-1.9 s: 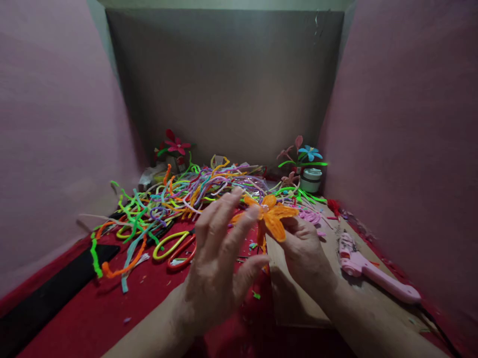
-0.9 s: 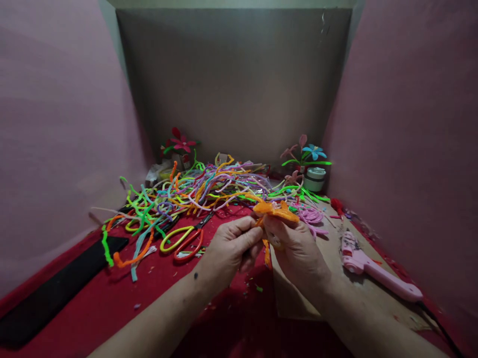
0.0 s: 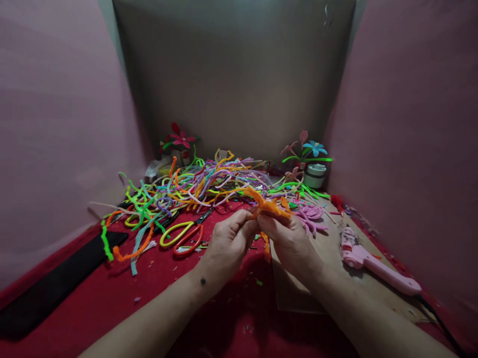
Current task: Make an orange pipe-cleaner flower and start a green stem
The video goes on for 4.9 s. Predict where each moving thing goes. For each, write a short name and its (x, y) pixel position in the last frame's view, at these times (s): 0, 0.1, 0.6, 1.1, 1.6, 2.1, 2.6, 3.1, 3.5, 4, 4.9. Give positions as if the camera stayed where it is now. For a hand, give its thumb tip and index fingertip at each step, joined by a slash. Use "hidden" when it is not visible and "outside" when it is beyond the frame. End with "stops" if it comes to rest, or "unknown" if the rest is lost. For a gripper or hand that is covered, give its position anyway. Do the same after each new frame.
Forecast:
orange pipe-cleaner flower: (264, 207) (264, 206) (268, 209) (266, 208) (264, 207) (265, 207) (253, 197) (260, 204) stops
left hand: (261, 221)/(257, 233) (261, 220)/(256, 234) (259, 223)/(262, 233) (263, 223)/(258, 236) (255, 223)/(256, 233) (259, 224)/(260, 235) (246, 217)/(246, 222) (250, 219)/(250, 231) (254, 224)/(249, 229) (257, 216)/(246, 232) (255, 219)/(255, 230)
right hand: (260, 219)/(257, 213) (261, 218)/(257, 212) (267, 219)/(265, 220) (264, 218)/(260, 224) (264, 219)/(257, 217) (263, 221)/(257, 211) (247, 207)/(246, 204) (253, 217)/(242, 211) (255, 212)/(251, 207) (252, 213)/(246, 212) (254, 212)/(245, 213)

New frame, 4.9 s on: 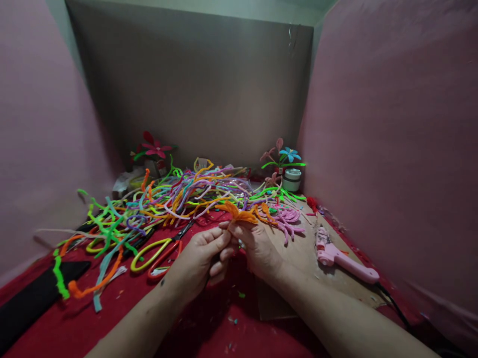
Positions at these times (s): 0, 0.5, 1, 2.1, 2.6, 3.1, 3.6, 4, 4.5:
left hand: (233, 233)/(234, 244) (232, 243)/(233, 245) (228, 240)/(233, 242) (228, 236)/(232, 240) (226, 239)/(231, 244) (229, 231)/(231, 237) (226, 233)/(228, 242) (233, 237)/(229, 249) (228, 229)/(227, 240)

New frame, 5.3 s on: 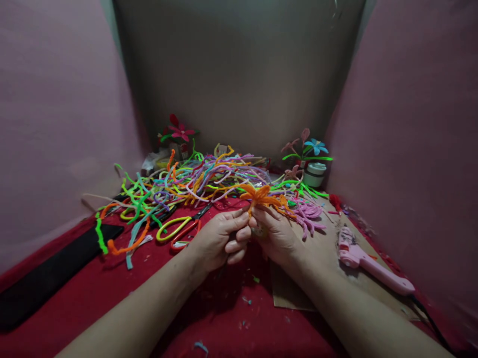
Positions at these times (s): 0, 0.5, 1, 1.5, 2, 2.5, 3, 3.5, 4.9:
left hand: (251, 216)/(255, 224) (247, 213)/(251, 224) (255, 226)/(249, 225) (250, 215)/(250, 230) (250, 220)/(256, 219) (251, 218)/(253, 225) (250, 218)/(250, 231) (250, 214)/(250, 223) (248, 216)/(253, 226)
right hand: (254, 210)/(252, 208) (265, 203)/(260, 202) (253, 211)/(250, 208) (252, 212)/(246, 210) (252, 213)/(249, 208) (253, 212)/(249, 208) (250, 214)/(244, 207) (253, 212)/(248, 210) (256, 214)/(249, 211)

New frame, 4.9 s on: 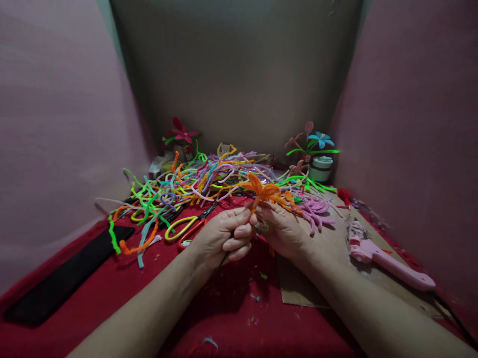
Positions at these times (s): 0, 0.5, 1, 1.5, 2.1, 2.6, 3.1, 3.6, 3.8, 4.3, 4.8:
left hand: (252, 212)/(257, 222) (251, 213)/(250, 228) (252, 212)/(254, 221) (252, 218)/(253, 227) (254, 212)/(254, 222) (253, 212)/(257, 226) (248, 213)/(247, 224) (251, 215)/(253, 224) (252, 214)/(254, 227) (251, 214)/(247, 225) (253, 215)/(257, 226)
right hand: (259, 210)/(253, 207) (258, 208)/(249, 208) (257, 207)/(254, 215) (257, 207)/(253, 208) (257, 209)/(253, 212) (257, 211)/(252, 208) (251, 217)/(249, 209) (255, 214)/(251, 209) (255, 212)/(252, 210) (252, 215)/(248, 211) (257, 215)/(253, 209)

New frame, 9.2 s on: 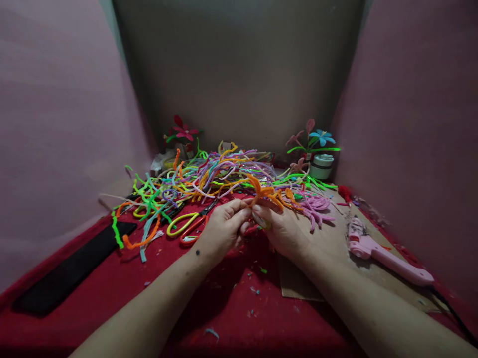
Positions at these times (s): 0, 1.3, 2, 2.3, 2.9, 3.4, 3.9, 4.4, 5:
left hand: (254, 208)/(254, 215) (254, 209)/(253, 219) (249, 215)/(250, 219) (252, 209)/(250, 221) (254, 214)/(253, 225) (255, 211)/(253, 221) (251, 210)/(253, 218) (256, 217)/(254, 218) (254, 209)/(247, 221)

